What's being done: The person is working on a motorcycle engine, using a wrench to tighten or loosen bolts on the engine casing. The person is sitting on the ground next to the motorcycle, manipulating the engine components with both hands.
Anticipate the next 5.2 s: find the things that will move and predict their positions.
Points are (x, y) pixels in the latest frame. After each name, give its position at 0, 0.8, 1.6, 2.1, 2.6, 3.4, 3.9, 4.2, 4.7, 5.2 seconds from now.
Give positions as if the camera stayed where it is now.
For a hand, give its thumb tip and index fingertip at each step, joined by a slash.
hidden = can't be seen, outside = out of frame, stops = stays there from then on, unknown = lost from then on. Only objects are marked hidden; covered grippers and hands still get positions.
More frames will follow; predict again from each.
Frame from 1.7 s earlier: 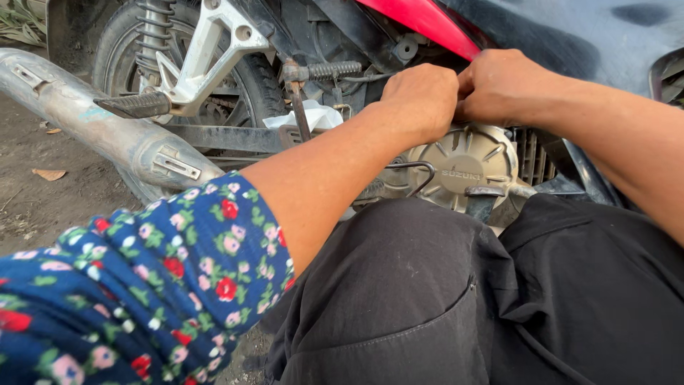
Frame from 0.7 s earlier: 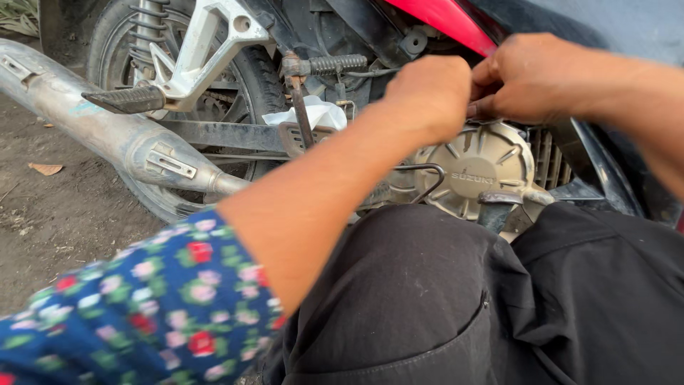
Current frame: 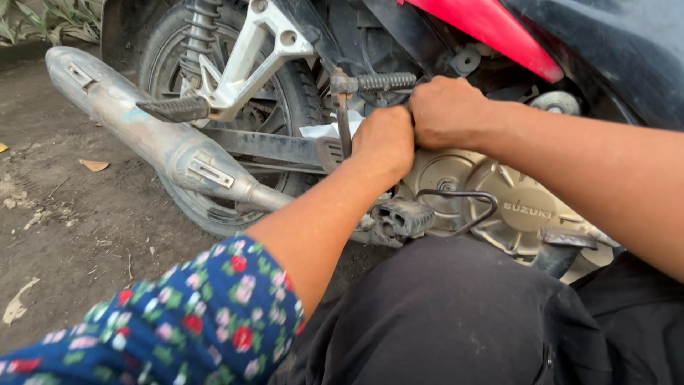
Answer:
small metal wrench: hidden hidden (422, 121) (431, 124) (442, 123) (517, 98) (539, 89) (528, 113) hidden hidden
left hand: (397, 128)/(400, 125) (397, 138)/(400, 131) (404, 143)/(403, 127) (408, 133)/(405, 119) (425, 131)/(418, 114) (486, 95)/(493, 91) (511, 109)/(501, 106) (512, 109)/(503, 110) (505, 107)/(504, 96) (518, 124)/(521, 106)
right hand: (416, 124)/(420, 117) (418, 129)/(414, 124) (436, 130)/(420, 122) (442, 128)/(428, 121) (454, 134)/(447, 127) (532, 98)/(532, 91) (536, 114)/(519, 107) (531, 120)/(527, 106) (521, 120)/(529, 111) (537, 122)/(542, 114)

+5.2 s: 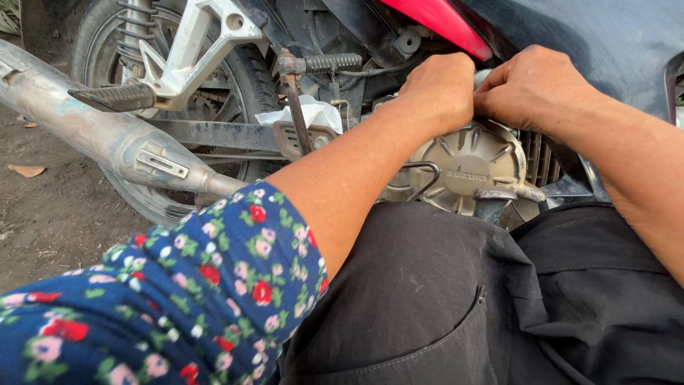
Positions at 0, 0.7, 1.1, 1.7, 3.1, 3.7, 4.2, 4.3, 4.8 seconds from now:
small metal wrench: hidden hidden (480, 28) (476, 47) (457, 32) (478, 25) (469, 75) (471, 79) (480, 115)
left hand: (457, 109)/(459, 93) (457, 7)/(454, 14) (472, 36)/(470, 28) (464, 57)/(485, 41) (443, 56)/(467, 37) (464, 22)/(460, 33) (452, 113)/(459, 109) (458, 111)/(454, 105) (462, 109)/(456, 98)
right hand: (473, 106)/(478, 99) (481, 46)/(481, 33) (474, 60)/(466, 42) (469, 75)/(461, 59) (447, 45)/(451, 40) (466, 40)/(475, 33) (480, 110)/(470, 98) (483, 111)/(471, 104) (492, 114)/(481, 109)

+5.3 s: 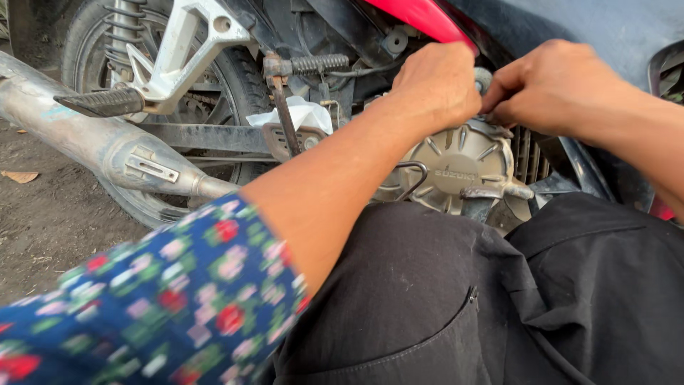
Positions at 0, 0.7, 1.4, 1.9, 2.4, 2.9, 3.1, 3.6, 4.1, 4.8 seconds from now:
small metal wrench: (482, 115) (499, 126) (511, 164) hidden hidden hidden hidden (489, 119) (489, 120) hidden
left hand: (464, 102)/(457, 87) (494, 112)/(486, 91) (518, 153)/(523, 124) (529, 169)/(539, 145) (527, 168)/(532, 138) (530, 147)/(520, 126) (531, 135)/(529, 115) (475, 100)/(462, 87) (472, 107)/(458, 94) (478, 108)/(471, 104)
right hand: (500, 124)/(491, 112) (507, 131)/(500, 124) (521, 170)/(518, 158) (529, 178)/(533, 180) (526, 178)/(533, 178) (518, 165)/(525, 174) (514, 159)/(515, 162) (501, 122)/(494, 113) (503, 126)/(498, 114) (488, 113)/(486, 103)

